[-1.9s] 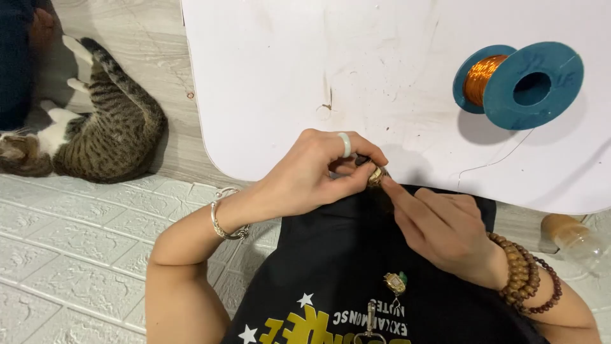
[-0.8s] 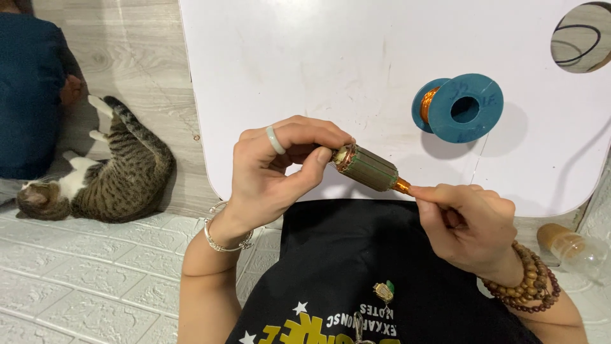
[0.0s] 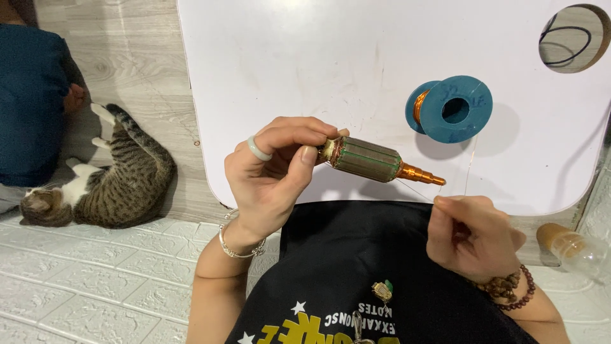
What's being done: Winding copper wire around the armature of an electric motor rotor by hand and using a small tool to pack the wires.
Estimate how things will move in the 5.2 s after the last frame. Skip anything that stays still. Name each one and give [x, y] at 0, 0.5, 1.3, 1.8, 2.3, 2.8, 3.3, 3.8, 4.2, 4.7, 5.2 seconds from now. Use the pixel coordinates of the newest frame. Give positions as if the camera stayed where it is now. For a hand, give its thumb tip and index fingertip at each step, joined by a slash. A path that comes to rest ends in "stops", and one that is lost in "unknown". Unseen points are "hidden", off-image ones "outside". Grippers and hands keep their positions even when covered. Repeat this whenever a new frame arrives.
electric motor rotor: [368, 160] [374, 184] [366, 181] [372, 186] [372, 181] [373, 185] [373, 182] [368, 170] [369, 171] [370, 170] [370, 176]
left hand: [316, 151]/[320, 140] [328, 165]/[334, 151] [358, 151]/[377, 140] [366, 146]/[380, 139] [367, 139]/[380, 132] [369, 140]/[382, 132] [368, 136]/[384, 129] [370, 127]/[386, 117] [371, 126]/[384, 121] [369, 126]/[389, 124] [372, 136]/[390, 125]
right hand: [434, 208]/[429, 199] [396, 187]/[402, 173] [396, 195]/[390, 195] [398, 194]/[394, 197] [393, 200]/[390, 202] [399, 192]/[395, 190] [400, 188]/[397, 190] [396, 168]/[399, 166] [397, 165]/[401, 166] [397, 168]/[399, 167] [394, 178]/[395, 177]

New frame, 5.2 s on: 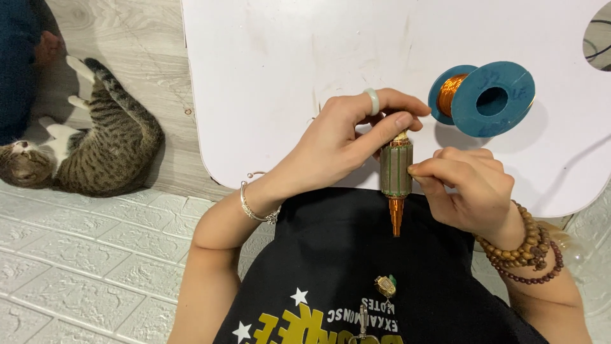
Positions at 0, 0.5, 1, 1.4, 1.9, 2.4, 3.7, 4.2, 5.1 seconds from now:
electric motor rotor: [396, 166] [399, 156] [407, 153] [415, 147] [423, 144] [438, 139] [448, 130] [448, 141] [440, 139]
left hand: [405, 123]/[424, 113] [413, 107]/[432, 89] [415, 97]/[442, 79] [410, 103]/[456, 73] [423, 130]/[458, 71] [422, 183]/[462, 67] [443, 174]/[481, 55] [428, 182]/[487, 73] [454, 160]/[485, 103]
right hand: [413, 169]/[416, 168] [416, 158]/[416, 158] [418, 156]/[421, 156] [412, 161]/[415, 161] [424, 156]/[428, 159] [441, 154]/[443, 157] [449, 149]/[456, 148] [453, 148]/[457, 149] [464, 129]/[474, 130]

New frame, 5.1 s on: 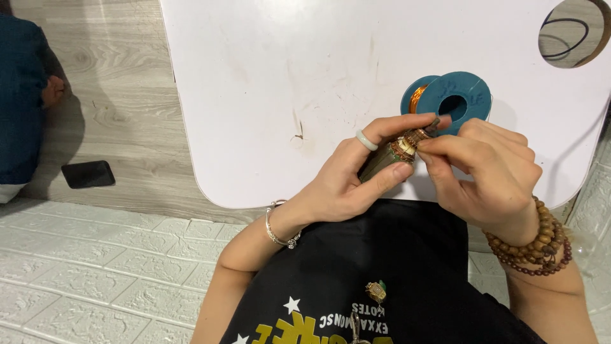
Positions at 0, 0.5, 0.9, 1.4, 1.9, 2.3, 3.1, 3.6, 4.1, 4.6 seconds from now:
electric motor rotor: [395, 154] [394, 157] [393, 157] [394, 158] [392, 161] [392, 163] [404, 161] [405, 162] [402, 154] [394, 146]
left hand: [410, 172]/[429, 120] [401, 172]/[426, 131] [409, 170]/[426, 137] [408, 171]/[426, 139] [408, 170]/[419, 147] [404, 174]/[416, 152] [407, 168]/[415, 148] [411, 168]/[416, 146] [413, 163]/[411, 138] [398, 154]/[396, 130]
right hand: [423, 141]/[429, 143] [420, 151]/[432, 150] [424, 156]/[437, 148] [428, 149]/[441, 152] [420, 158]/[434, 157] [423, 161]/[435, 163] [421, 178]/[421, 172] [427, 176]/[425, 173] [422, 168]/[422, 163] [398, 177]/[398, 167]

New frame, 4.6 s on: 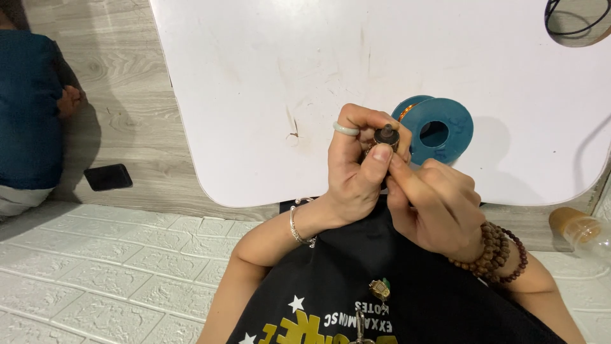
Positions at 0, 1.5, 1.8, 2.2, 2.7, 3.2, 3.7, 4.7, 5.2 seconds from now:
electric motor rotor: [385, 140] [395, 161] [393, 153] [392, 150] [401, 159] [368, 210] [358, 214] [359, 216] [356, 219]
left hand: [389, 148]/[387, 124] [395, 158]/[405, 135] [396, 162]/[404, 135] [397, 160]/[401, 130] [405, 171]/[410, 141] [366, 194]/[370, 174] [354, 196]/[355, 191] [356, 205]/[358, 195] [353, 209]/[352, 201]
right hand: [393, 172]/[392, 161] [427, 161]/[431, 155] [432, 159]/[440, 152] [415, 152]/[416, 155] [423, 159]/[429, 159] [396, 189]/[386, 186] [384, 190]/[374, 188] [375, 203]/[370, 198] [370, 201]/[371, 196]

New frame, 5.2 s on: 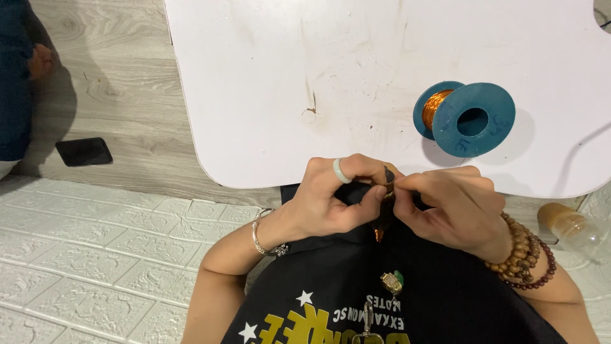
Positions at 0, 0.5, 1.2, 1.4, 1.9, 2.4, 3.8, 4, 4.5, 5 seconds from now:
right hand: [395, 187]/[401, 181] [395, 188]/[403, 184] [395, 188]/[398, 185] [396, 179]/[392, 179] [393, 184]/[386, 188] [396, 189]/[392, 184] [398, 183]/[395, 170] [395, 195]/[395, 184] [392, 184]/[388, 177] [394, 194]/[395, 189]

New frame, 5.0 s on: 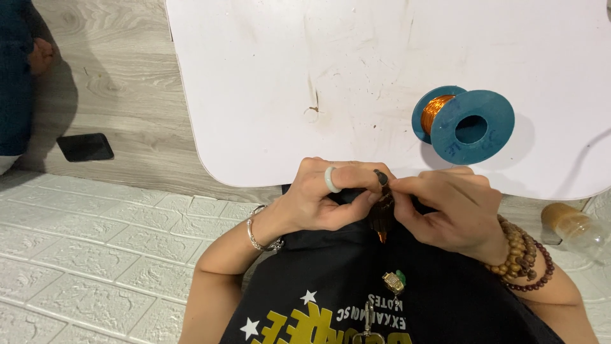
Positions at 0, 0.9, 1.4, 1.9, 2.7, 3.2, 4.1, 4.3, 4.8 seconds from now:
electric motor rotor: [382, 206] [379, 206] [379, 204] [388, 204] [389, 139] [340, 127] [383, 34] [463, 41] hidden
blue spool of copper wire: [464, 125] [464, 125] [464, 125] [464, 125] [464, 125] [462, 109] hidden hidden hidden
left hand: [373, 198]/[378, 192] [376, 185]/[381, 186] [373, 183]/[379, 179] [385, 199]/[393, 173] [382, 134]/[399, 121] [344, 134]/[358, 118] [389, 47]/[412, 5] [472, 61]/outside unknown
right hand: [394, 191]/[394, 186] [386, 197]/[380, 188] [393, 193]/[383, 185] [405, 191]/[408, 177] [412, 139]/[409, 136] [454, 99]/[440, 60] [434, 47]/outside [479, 63]/[516, 33] outside

